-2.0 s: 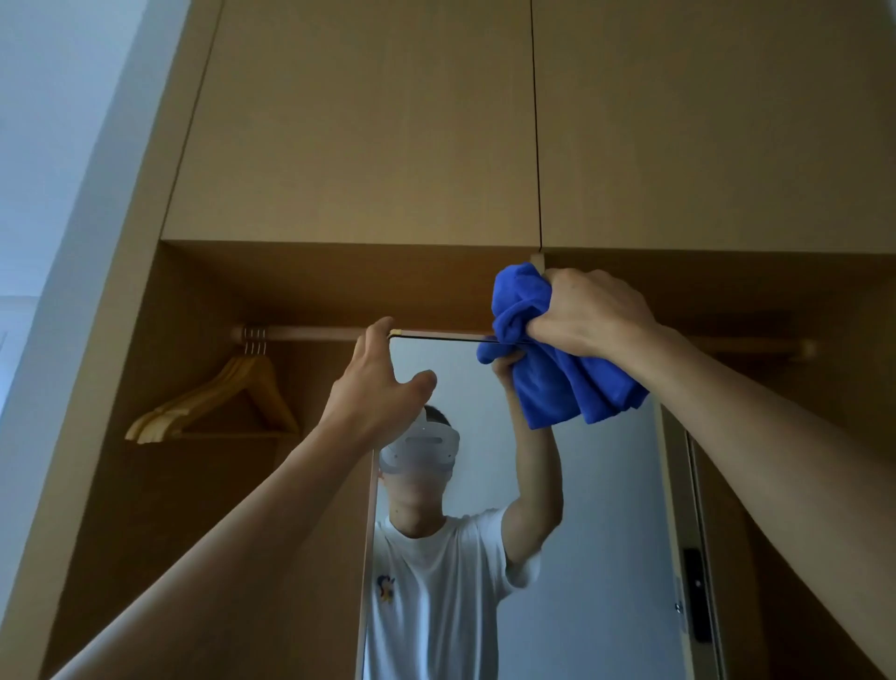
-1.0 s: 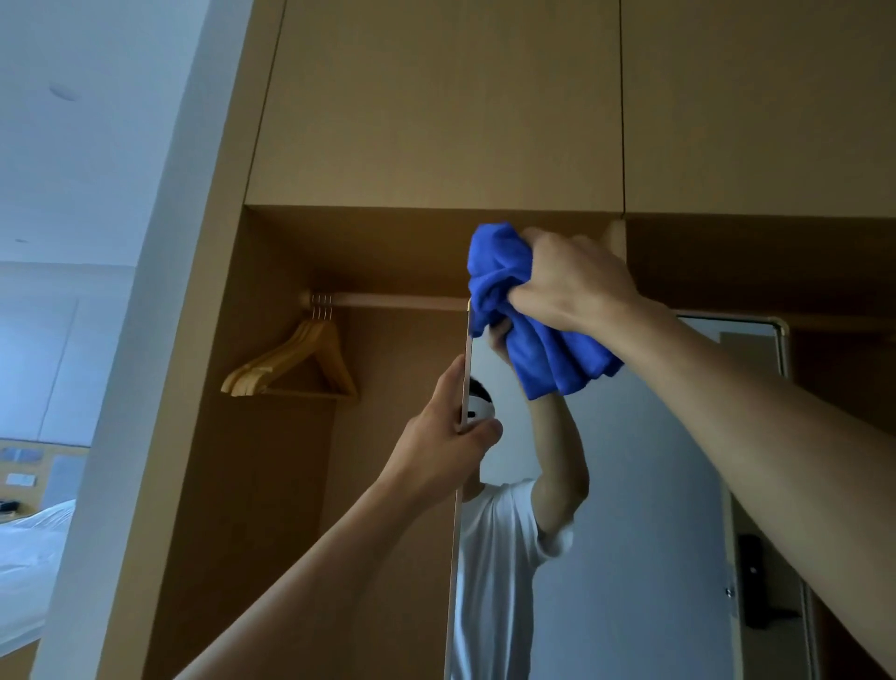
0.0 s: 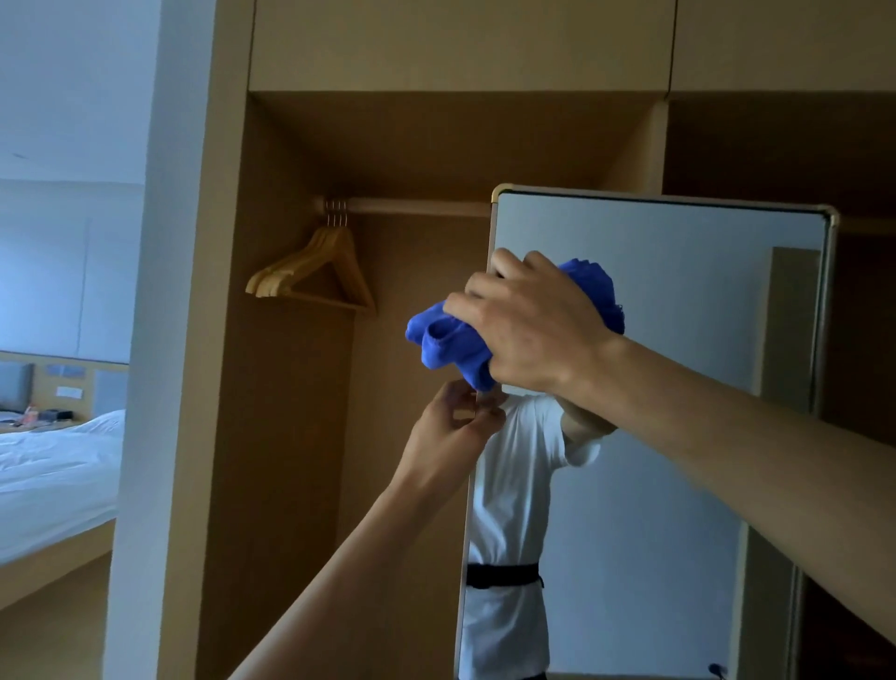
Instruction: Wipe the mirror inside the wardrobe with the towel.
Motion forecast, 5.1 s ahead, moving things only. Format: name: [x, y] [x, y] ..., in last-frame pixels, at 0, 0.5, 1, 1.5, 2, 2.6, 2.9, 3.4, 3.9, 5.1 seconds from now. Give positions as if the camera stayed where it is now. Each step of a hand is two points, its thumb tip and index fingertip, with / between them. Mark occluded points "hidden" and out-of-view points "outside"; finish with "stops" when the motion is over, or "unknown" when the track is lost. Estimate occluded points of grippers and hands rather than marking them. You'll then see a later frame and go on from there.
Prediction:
blue towel: [483, 334] [481, 331] [477, 363] [471, 438] [474, 424] [491, 568] [495, 488] [491, 594] [490, 628] outside
left hand: [501, 414]/[496, 393] [488, 486]/[484, 466] [490, 535]/[487, 506] [490, 570]/[486, 542] [445, 590]/[477, 592] [395, 616]/[463, 636] [400, 618]/[459, 628] [392, 624]/[440, 623] outside outside
right hand: [490, 331]/[462, 312] [484, 338]/[467, 307] [482, 374]/[461, 341] [479, 461]/[464, 422] [488, 449]/[462, 410] [481, 609]/[458, 582] [487, 523]/[463, 495] [481, 639]/[458, 616] [475, 667]/[457, 645] outside

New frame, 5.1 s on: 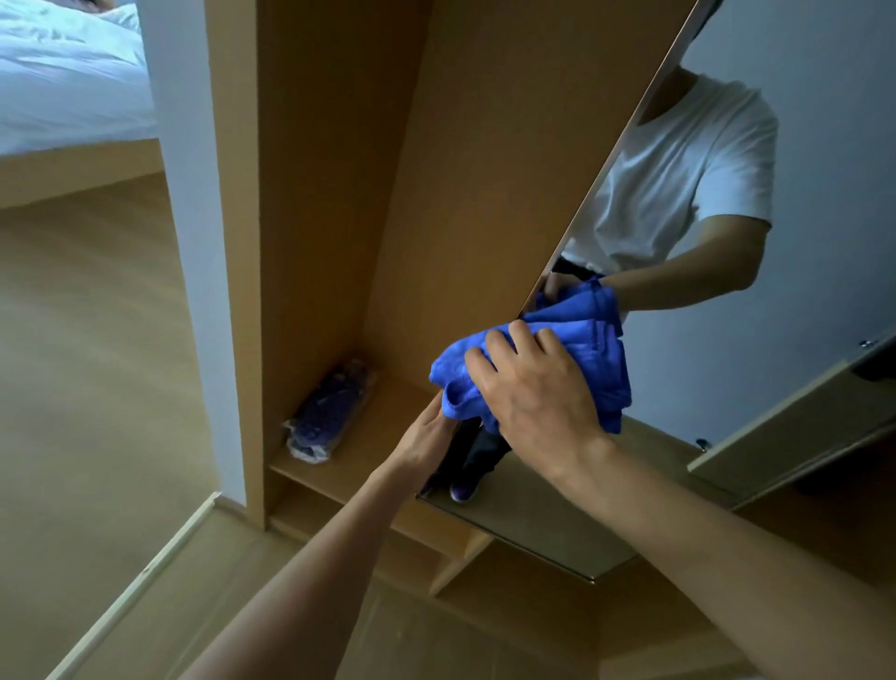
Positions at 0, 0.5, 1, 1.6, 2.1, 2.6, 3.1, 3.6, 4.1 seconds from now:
blue towel: [529, 367] [553, 342] [504, 406] [497, 418] [479, 453] [465, 467] [473, 463] [442, 509] [436, 556]
left hand: [468, 391]/[481, 390] [445, 405]/[467, 414] [431, 409]/[454, 420] [423, 433]/[444, 440] [408, 446]/[436, 464] [395, 453]/[432, 478] [387, 455]/[426, 479] [402, 440]/[427, 479] [410, 501]/[428, 482]
right hand: [508, 384]/[490, 361] [533, 368]/[516, 339] [480, 422]/[470, 398] [482, 433]/[464, 398] [460, 486]/[444, 440] [445, 482]/[438, 454] [458, 482]/[446, 438] [417, 522]/[414, 502] [414, 564]/[412, 529]

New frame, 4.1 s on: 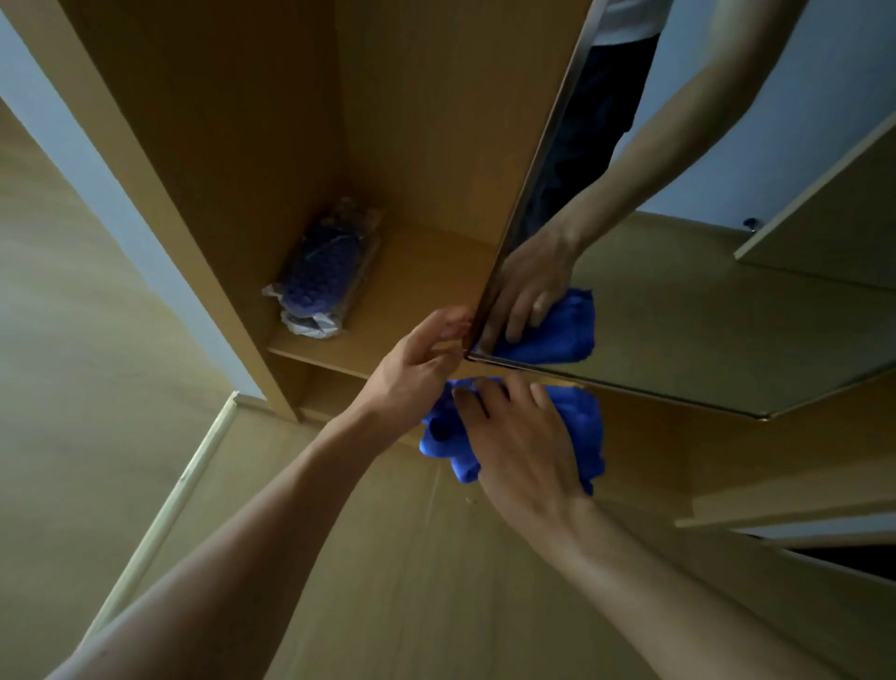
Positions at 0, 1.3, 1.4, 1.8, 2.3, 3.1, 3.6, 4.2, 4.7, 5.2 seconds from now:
blue towel: [511, 428] [462, 428] [469, 426] [551, 438] [473, 419] [512, 420] [632, 443] [674, 451] [663, 452] [753, 465]
left hand: [455, 353]/[480, 318] [486, 371]/[497, 320] [493, 373]/[494, 319] [510, 368]/[493, 322] [482, 393]/[481, 334] [523, 371]/[480, 332] [548, 372]/[486, 316] [589, 377]/[524, 363] [675, 389]/[620, 389] [651, 378]/[611, 379]
right hand: [479, 443]/[466, 394] [487, 376]/[440, 373] [495, 373]/[442, 372] [578, 396]/[549, 391] [493, 374]/[454, 393] [534, 378]/[501, 379] [661, 409]/[631, 399] [704, 417]/[676, 407] [697, 419]/[660, 413] [779, 435]/[755, 436]

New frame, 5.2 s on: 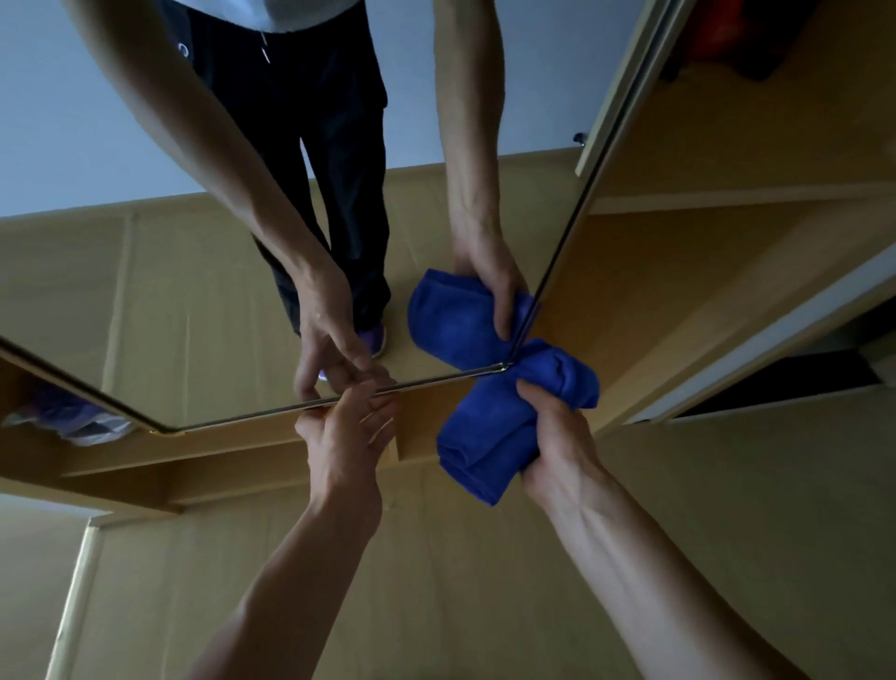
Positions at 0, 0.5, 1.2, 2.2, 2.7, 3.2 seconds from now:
blue towel: [507, 418] [548, 384] [571, 366] [605, 346] [666, 270] [655, 296]
left hand: [372, 382]/[358, 389] [411, 380]/[406, 381] [438, 381]/[424, 383] outside unknown
right hand: [515, 383]/[507, 387] [537, 351]/[547, 347] [556, 332]/[561, 322] [594, 311]/[578, 307] [668, 205]/[617, 226] [630, 235]/[637, 250]

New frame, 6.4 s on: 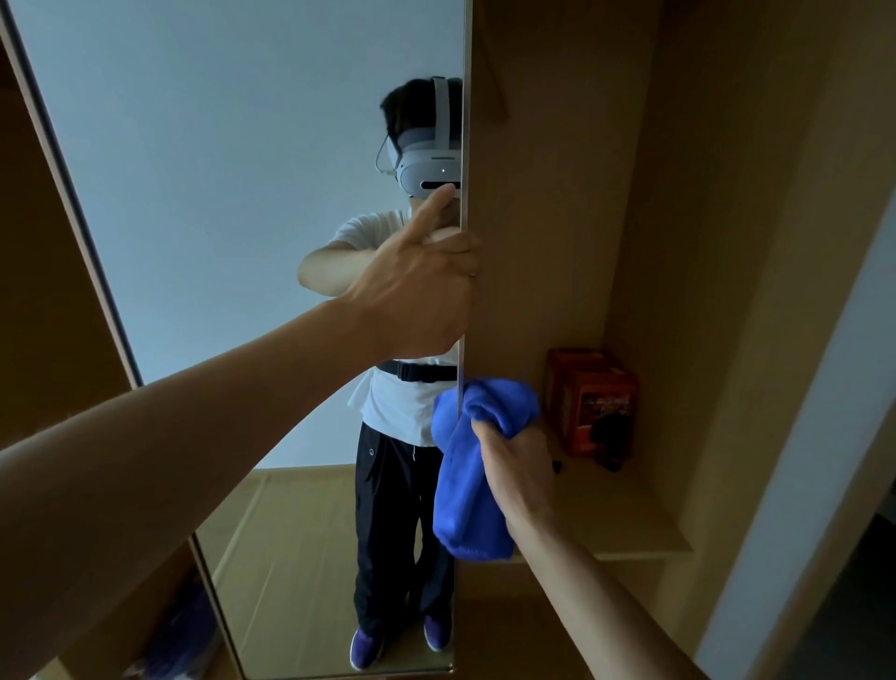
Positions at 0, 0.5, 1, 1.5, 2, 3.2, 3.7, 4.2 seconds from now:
blue towel: [479, 465] [488, 429] [488, 352] [489, 411] [487, 347] [491, 226] [510, 186] [513, 8]
left hand: [478, 287]/[470, 290] [458, 263]/[459, 271] [450, 217]/[451, 230] [462, 210]/[466, 216] [462, 182]/[483, 157] [483, 44]/[505, 45] outside outside
right hand: [475, 412]/[480, 430] [482, 375]/[489, 383] [481, 287]/[485, 319] [487, 358]/[488, 382] [486, 288]/[488, 315] [485, 158]/[487, 162] [517, 135]/[503, 142] outside

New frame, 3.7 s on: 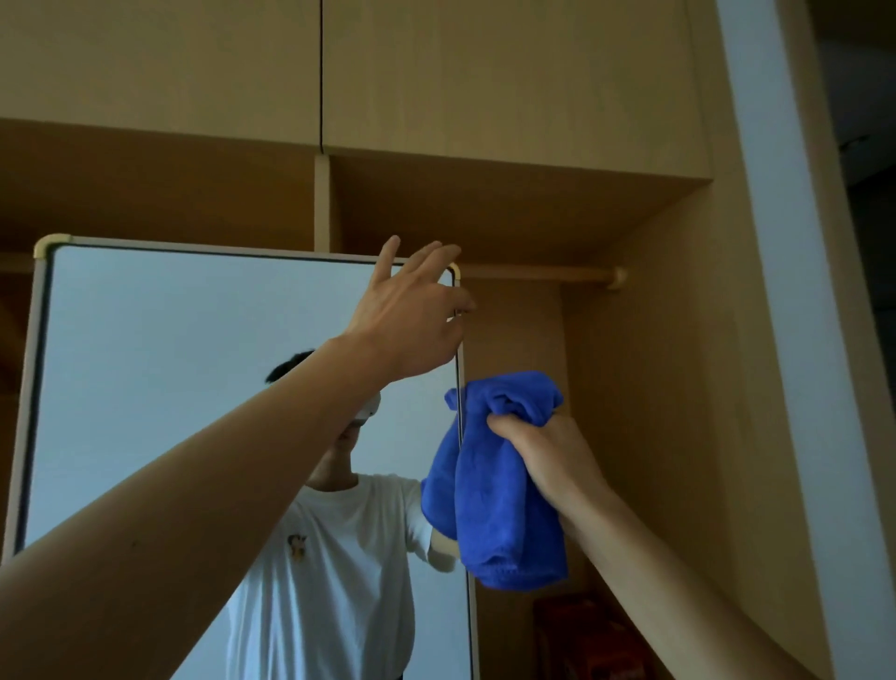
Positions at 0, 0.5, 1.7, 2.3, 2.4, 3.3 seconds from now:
blue towel: [507, 480] [496, 356] [506, 366] [478, 262] [470, 261] [290, 249]
left hand: [464, 314]/[478, 300] [442, 291]/[465, 249] [375, 267]/[383, 251] [324, 257]/[338, 241] [269, 247]/[281, 243] [44, 243]/[67, 220]
right hand: [504, 433]/[496, 443] [477, 305]/[478, 306] [481, 321]/[477, 324] [451, 245]/[462, 243] [436, 244]/[445, 236] [214, 225]/[268, 227]

